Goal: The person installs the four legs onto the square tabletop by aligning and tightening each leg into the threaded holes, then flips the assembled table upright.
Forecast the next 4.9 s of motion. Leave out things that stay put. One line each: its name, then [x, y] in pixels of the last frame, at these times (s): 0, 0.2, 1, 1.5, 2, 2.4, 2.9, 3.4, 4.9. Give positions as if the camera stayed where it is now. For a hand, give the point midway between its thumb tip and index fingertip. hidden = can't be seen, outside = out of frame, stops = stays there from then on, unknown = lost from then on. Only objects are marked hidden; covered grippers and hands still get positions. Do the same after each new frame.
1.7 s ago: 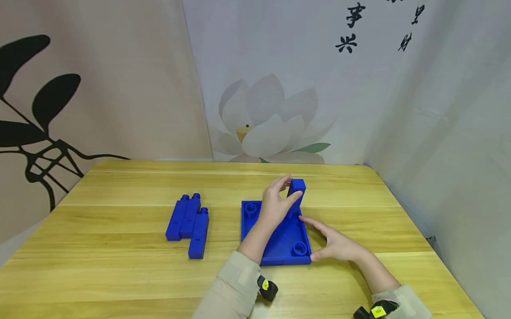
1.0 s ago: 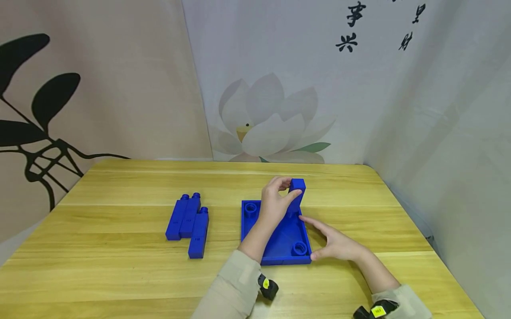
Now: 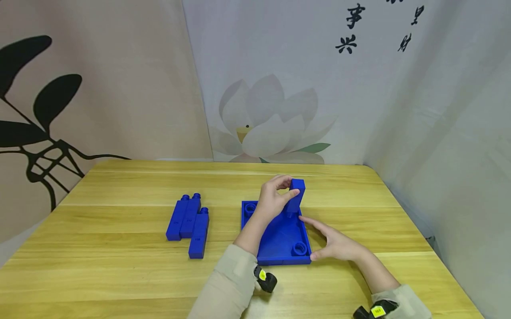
left hand: [292, 185] [292, 184] [286, 183] [281, 186] [271, 201] [251, 212] [212, 216] [182, 216] [170, 224]

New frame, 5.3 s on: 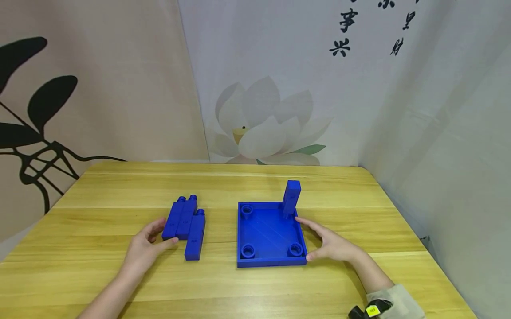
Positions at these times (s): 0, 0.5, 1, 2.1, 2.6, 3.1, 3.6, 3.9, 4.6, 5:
blue square table leg: [173, 220] [173, 220] [173, 219] [168, 217] [162, 216] [158, 209] [164, 210] [172, 201] [188, 196] [196, 191]
left hand: [168, 227] [168, 228] [166, 229] [154, 224] [147, 222] [142, 217] [149, 213] [156, 206] [180, 191] [192, 183]

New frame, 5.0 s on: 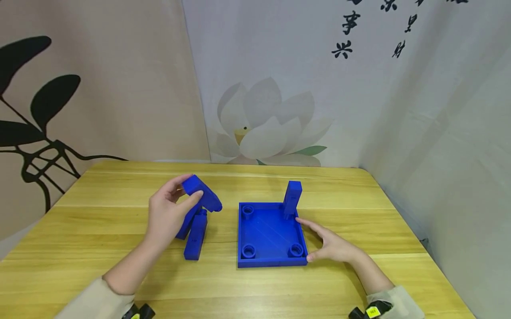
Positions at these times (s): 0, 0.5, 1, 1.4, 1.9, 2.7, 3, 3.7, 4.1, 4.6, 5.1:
blue square table leg: [203, 194] [216, 188] [233, 185] [239, 185] [245, 189] [248, 195] stops
left hand: [193, 183] [208, 174] [227, 171] [234, 169] [240, 173] [245, 178] [246, 180] [246, 183] stops

